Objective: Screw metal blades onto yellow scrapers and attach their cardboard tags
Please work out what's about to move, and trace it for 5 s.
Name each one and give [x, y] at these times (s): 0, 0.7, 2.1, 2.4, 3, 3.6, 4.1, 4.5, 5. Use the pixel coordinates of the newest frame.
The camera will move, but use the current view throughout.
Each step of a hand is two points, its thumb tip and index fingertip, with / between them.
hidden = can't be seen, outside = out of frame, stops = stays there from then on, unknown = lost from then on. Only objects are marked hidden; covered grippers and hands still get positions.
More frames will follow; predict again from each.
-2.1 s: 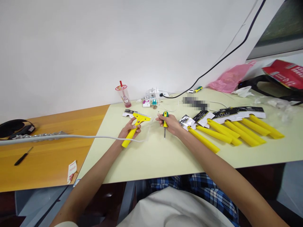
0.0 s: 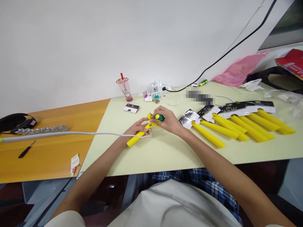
green and yellow screwdriver: [160, 118] [160, 117] [167, 105] [167, 99] [164, 108] [163, 109] [157, 110] stops
left hand: [147, 131]/[149, 121] [147, 131]/[149, 121] [145, 127]/[147, 116] [144, 124]/[147, 115] [146, 126]/[149, 116] [147, 127]/[150, 116] [144, 124]/[144, 113] stops
right hand: [149, 120]/[152, 120] [150, 119]/[152, 120] [153, 104]/[158, 101] [162, 100]/[162, 91] [162, 109]/[172, 101] [159, 111]/[169, 103] [158, 114]/[159, 102] [158, 114]/[159, 105] [158, 114]/[160, 106]

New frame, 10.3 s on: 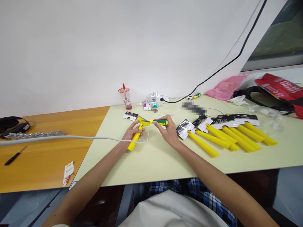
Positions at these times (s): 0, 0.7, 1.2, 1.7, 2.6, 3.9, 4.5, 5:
green and yellow screwdriver: [157, 122] [155, 122] [156, 123] [158, 122] [158, 120] [160, 106] [160, 107] [161, 104]
right hand: [154, 122]/[158, 120] [154, 123]/[157, 120] [153, 122]/[160, 122] [156, 119]/[165, 123] [158, 117]/[163, 117] [159, 106]/[156, 101] [159, 107]/[157, 102] [159, 104]/[159, 99]

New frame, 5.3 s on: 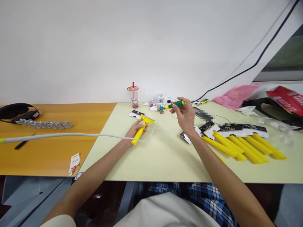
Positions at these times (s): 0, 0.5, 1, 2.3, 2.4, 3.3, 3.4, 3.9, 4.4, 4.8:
yellow scraper with metal blade: [142, 129] [143, 130] [143, 131] [148, 131] [151, 130] [157, 128] stops
green and yellow screwdriver: [172, 105] [172, 115] [170, 117] [172, 113] [173, 110] [177, 101] [177, 101] stops
left hand: [145, 126]/[143, 119] [146, 126]/[146, 119] [147, 127]/[146, 119] [152, 127]/[149, 120] [154, 126]/[151, 119] [160, 125]/[159, 121] stops
right hand: [173, 105]/[177, 99] [175, 115]/[177, 110] [172, 116]/[175, 111] [172, 114]/[172, 107] [173, 111]/[172, 104] [176, 104]/[174, 98] [176, 105]/[174, 98] [175, 107]/[172, 101] stops

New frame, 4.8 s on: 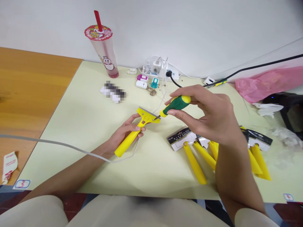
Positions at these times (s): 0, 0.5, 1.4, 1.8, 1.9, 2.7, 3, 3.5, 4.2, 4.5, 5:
green and yellow screwdriver: [173, 107] [173, 106] [171, 108] [171, 113] [169, 112] [166, 114] [166, 112] [168, 114] [164, 114] [164, 113] [162, 113]
right hand: [170, 113]/[168, 97] [170, 112]/[168, 99] [167, 115]/[163, 103] [159, 118]/[166, 105] [159, 117]/[164, 103] [162, 121]/[155, 113] [164, 119]/[156, 111] [161, 121]/[155, 108] [159, 121]/[152, 108] [159, 120]/[153, 107] [160, 121]/[150, 109]

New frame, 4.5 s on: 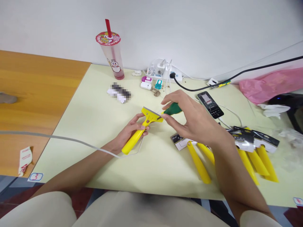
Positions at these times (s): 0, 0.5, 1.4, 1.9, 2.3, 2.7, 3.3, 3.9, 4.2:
yellow scraper with metal blade: [141, 130] [140, 129] [141, 129] [139, 128] [140, 128] [139, 128] [135, 121] [135, 124] [136, 124]
green and yellow screwdriver: [170, 110] [167, 111] [169, 111] [169, 111] [171, 111] [171, 111] [162, 79] [122, 90] [127, 90]
left hand: [146, 128]/[147, 115] [145, 127]/[146, 114] [145, 127]/[145, 114] [144, 126]/[144, 112] [144, 127]/[144, 113] [143, 127]/[143, 112] [140, 118]/[137, 107] [139, 122]/[139, 109] [141, 123]/[140, 110]
right hand: [164, 118]/[159, 106] [165, 119]/[156, 107] [161, 117]/[164, 105] [166, 117]/[161, 107] [163, 121]/[165, 108] [164, 121]/[166, 107] [142, 88]/[142, 64] [119, 104]/[124, 95] [121, 105]/[128, 94]

